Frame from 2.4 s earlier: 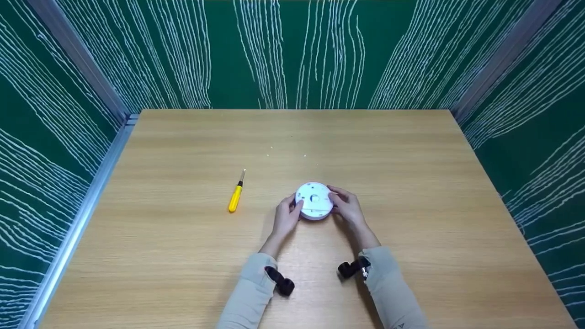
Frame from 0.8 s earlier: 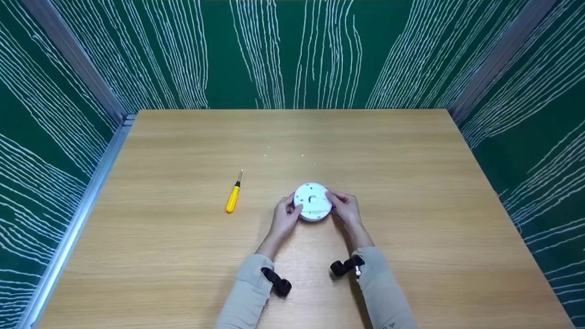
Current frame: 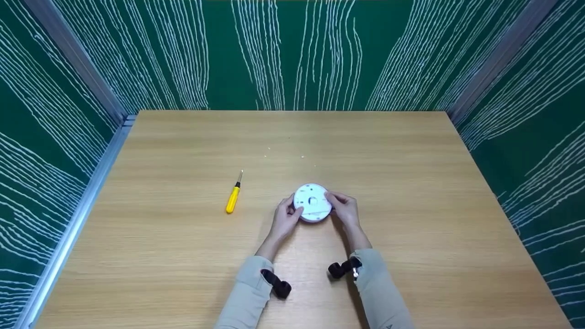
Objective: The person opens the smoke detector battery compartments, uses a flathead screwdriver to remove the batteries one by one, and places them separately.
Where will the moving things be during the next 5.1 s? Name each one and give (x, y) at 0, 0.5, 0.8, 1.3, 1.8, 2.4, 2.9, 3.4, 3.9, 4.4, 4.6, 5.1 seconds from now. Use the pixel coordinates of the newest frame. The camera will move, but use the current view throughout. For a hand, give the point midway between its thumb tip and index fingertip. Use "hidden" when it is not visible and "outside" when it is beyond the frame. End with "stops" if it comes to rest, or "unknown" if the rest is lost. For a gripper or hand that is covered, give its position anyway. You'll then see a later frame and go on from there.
white mounting plate with center hole: (312, 200) (313, 200) (312, 200) (312, 200) (312, 200) (312, 199) (313, 199) (313, 198) (309, 194) (290, 190) (284, 190) (275, 192)
left hand: (310, 198) (310, 198) (311, 197) (312, 196) (316, 197) (318, 198) (319, 199) (319, 198) (314, 196) (298, 192) (292, 191) (283, 196)

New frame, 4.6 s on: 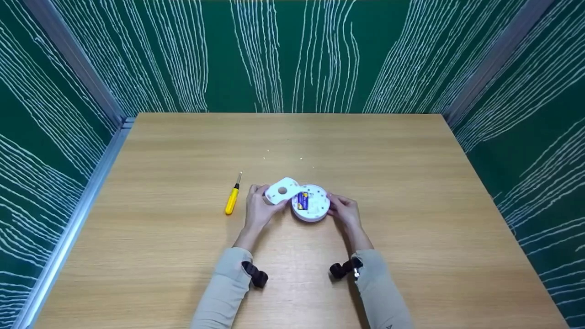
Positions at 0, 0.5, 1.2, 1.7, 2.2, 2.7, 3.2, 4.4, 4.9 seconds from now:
white mounting plate with center hole: (282, 191) (273, 193) (271, 198) stops
left hand: (291, 193) (282, 197) (280, 203) (278, 203) (277, 203) (275, 200) (283, 198) (303, 199) (305, 198)
right hand: (340, 194) (339, 194) (339, 194) (339, 194) (339, 194) (339, 196) (340, 201) (337, 211) (339, 206)

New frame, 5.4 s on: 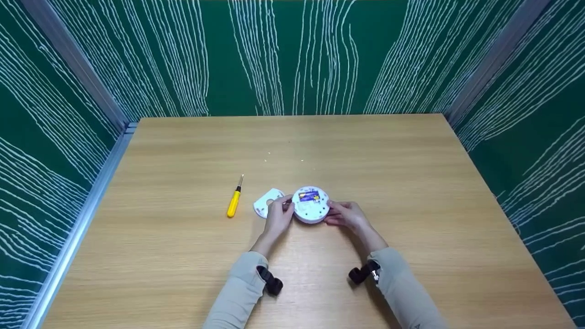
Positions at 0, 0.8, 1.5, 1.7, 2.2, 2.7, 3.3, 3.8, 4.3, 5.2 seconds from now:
left hand: (306, 197) (304, 197) (286, 200) (279, 201) (257, 204) (247, 205) (245, 206) (246, 208) (246, 210) (244, 198)

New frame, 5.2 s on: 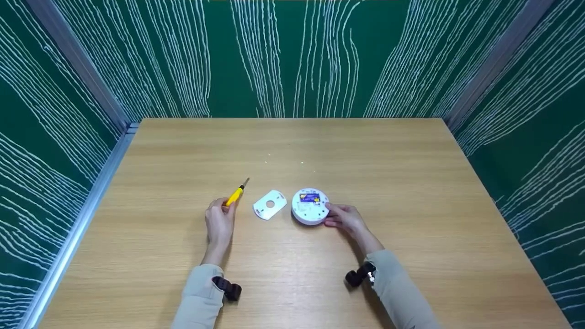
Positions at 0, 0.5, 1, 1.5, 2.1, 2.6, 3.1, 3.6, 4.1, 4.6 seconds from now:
yellow-handled screwdriver: (236, 195) (236, 191) (243, 191) (257, 189) (272, 187) (283, 186) (289, 186) stops
left hand: (244, 199) (243, 192) (248, 189) (261, 184) (278, 181) (289, 178) (297, 177) (302, 174) (304, 169) (299, 168)

